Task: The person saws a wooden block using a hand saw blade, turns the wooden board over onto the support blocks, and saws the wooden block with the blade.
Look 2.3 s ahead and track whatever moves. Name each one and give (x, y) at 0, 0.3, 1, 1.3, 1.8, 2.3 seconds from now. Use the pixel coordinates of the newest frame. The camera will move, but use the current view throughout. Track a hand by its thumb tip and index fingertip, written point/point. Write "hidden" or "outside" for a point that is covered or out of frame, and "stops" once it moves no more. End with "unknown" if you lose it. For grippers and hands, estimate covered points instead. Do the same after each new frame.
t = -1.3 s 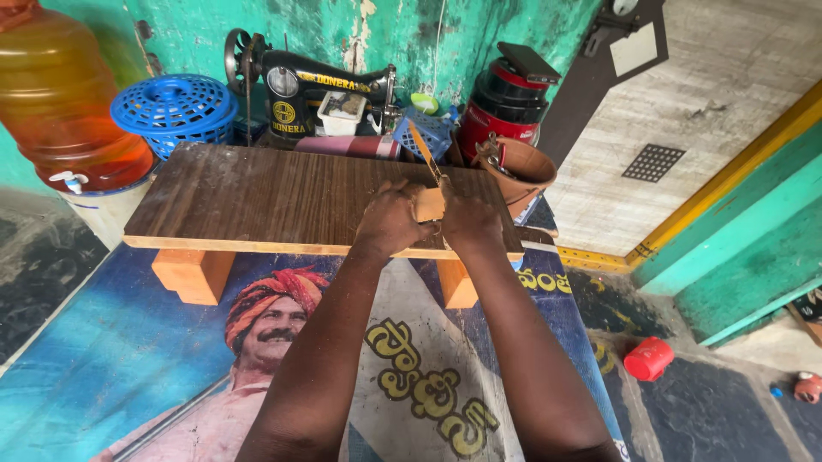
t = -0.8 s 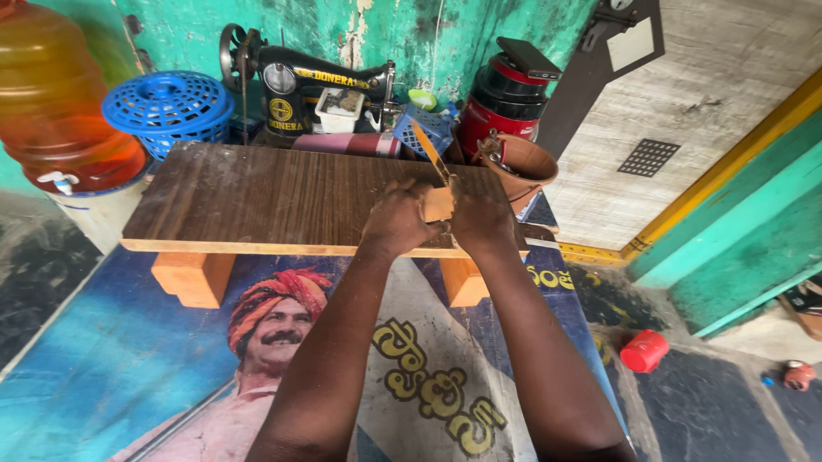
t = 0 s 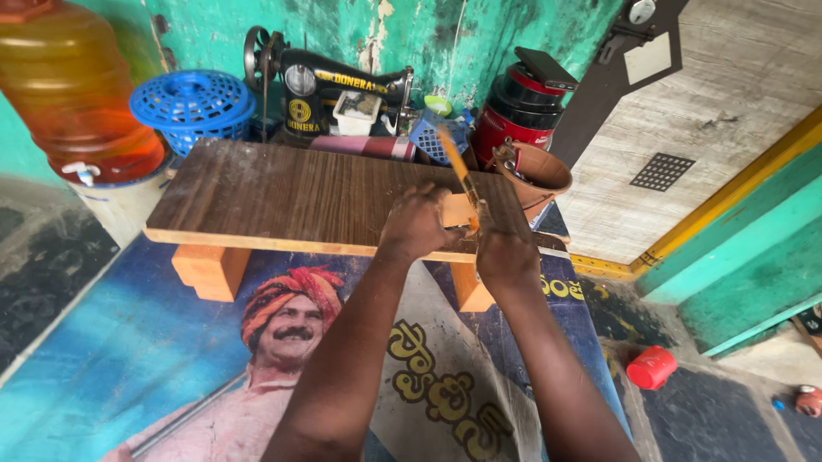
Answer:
orange hand saw: (462, 173) (454, 161) (468, 189) (453, 164) (456, 167) (459, 173)
right hand: (487, 232)/(484, 195) (480, 209)/(476, 180) (486, 236)/(482, 202) (480, 210)/(475, 179) (481, 232)/(480, 195) (484, 226)/(478, 190)

